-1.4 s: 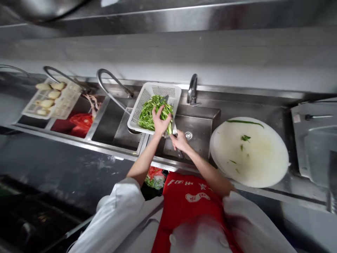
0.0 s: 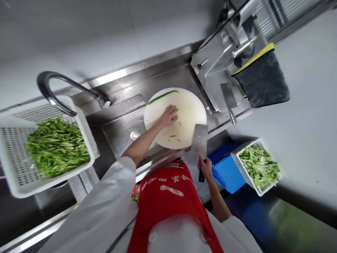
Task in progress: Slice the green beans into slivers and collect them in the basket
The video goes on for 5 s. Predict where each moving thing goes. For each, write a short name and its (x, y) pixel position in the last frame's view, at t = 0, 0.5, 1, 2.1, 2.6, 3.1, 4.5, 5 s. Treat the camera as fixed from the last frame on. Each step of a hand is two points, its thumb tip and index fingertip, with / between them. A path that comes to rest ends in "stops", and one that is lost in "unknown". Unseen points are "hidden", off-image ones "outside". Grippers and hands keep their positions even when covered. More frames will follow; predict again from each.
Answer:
steel cleaver with dark handle: (200, 143) (168, 131) hidden (172, 140) (176, 143) (206, 131) (194, 132) (200, 129)
long green bean pod: (162, 96) (162, 96) (162, 96) (162, 96) (162, 96) hidden (179, 125) (179, 125)
left hand: (177, 118)/(179, 112) (175, 128)/(170, 120) (43, 154)/(42, 152) (48, 155)/(54, 152) (129, 123)/(135, 120) unknown
right hand: (200, 156)/(202, 162) (173, 148)/(174, 151) unknown

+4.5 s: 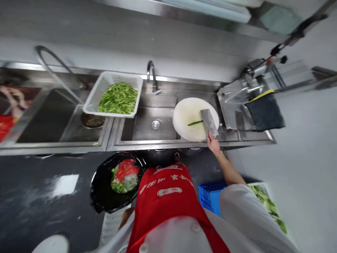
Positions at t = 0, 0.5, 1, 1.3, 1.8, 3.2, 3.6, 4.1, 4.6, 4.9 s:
steel cleaver with dark handle: (209, 124) (215, 125) (228, 118) (222, 116) (211, 117) (196, 111) (195, 111) (192, 111) (195, 112) (191, 109)
long green bean pod: (196, 123) (196, 123) (201, 122) (188, 124) (186, 123) (185, 123) (183, 123) (181, 122) (188, 126) (188, 124)
right hand: (210, 137)/(213, 133) (214, 139)/(217, 134) (227, 132)/(223, 130) (223, 129)/(223, 131) (218, 129)/(217, 131) (205, 121)/(205, 123) (203, 120)/(203, 122) (200, 120)/(200, 122) (204, 120)/(205, 123) (200, 121)/(200, 123)

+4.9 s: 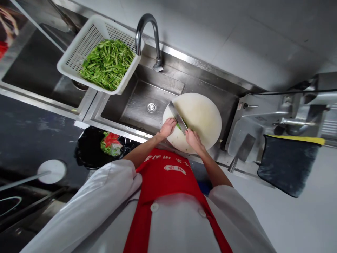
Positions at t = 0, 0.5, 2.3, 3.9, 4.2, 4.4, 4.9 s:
steel cleaver with dark handle: (179, 117) (180, 119) (168, 118) (195, 129) stops
white perforated basket of green slivers: (101, 55) (101, 55) (101, 55) (69, 159) (64, 176) (67, 175) (49, 168)
left hand: (176, 125)/(178, 126) (175, 126)/(178, 126) (168, 112)/(167, 103) (8, 227)/(12, 222) outside outside outside
right hand: (187, 134)/(188, 135) (187, 132)/(188, 133) (166, 131)/(168, 135) (55, 119)/(75, 122) unknown

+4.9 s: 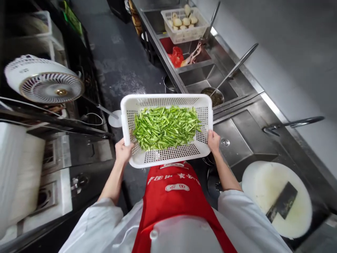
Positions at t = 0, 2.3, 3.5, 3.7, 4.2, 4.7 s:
white perforated basket of green slivers: (167, 130) (175, 128) (175, 130) (175, 131) (177, 123) (178, 132)
left hand: (135, 144)/(135, 138) (140, 145)/(139, 137) (141, 144)/(140, 137) (139, 148)/(138, 138) (142, 144)/(140, 135) (144, 144)/(143, 136)
right hand: (208, 131)/(208, 137) (212, 127)/(213, 134) (210, 126)/(212, 135) (214, 128)/(214, 136) (219, 127)/(218, 134) (211, 128)/(211, 135)

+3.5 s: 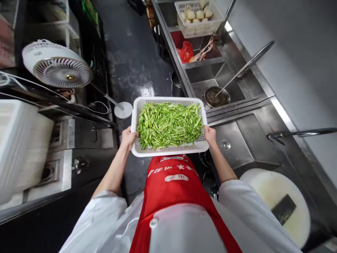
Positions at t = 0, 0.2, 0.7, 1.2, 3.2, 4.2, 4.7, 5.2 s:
white perforated basket of green slivers: (170, 126) (170, 126) (173, 118) (173, 128) (174, 124) (173, 124) (172, 124) (174, 132)
right hand: (209, 126)/(209, 135) (212, 129)/(212, 137) (217, 128)/(216, 136) (209, 128)/(209, 136) (216, 127)/(218, 137) (212, 128)/(212, 136) (212, 128)/(213, 137) (212, 131)/(213, 140)

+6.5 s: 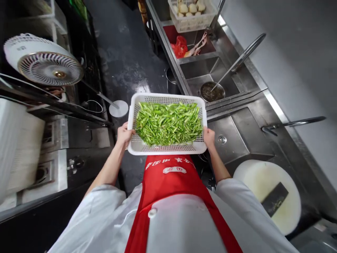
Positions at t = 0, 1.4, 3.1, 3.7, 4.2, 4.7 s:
white perforated basket of green slivers: (167, 124) (165, 119) (161, 115) (168, 119) (168, 116) (169, 123)
right hand: (208, 126)/(208, 136) (208, 125)/(208, 132) (209, 119)/(207, 126) (210, 121)/(208, 130) (210, 118)/(208, 127) (205, 120)/(205, 129)

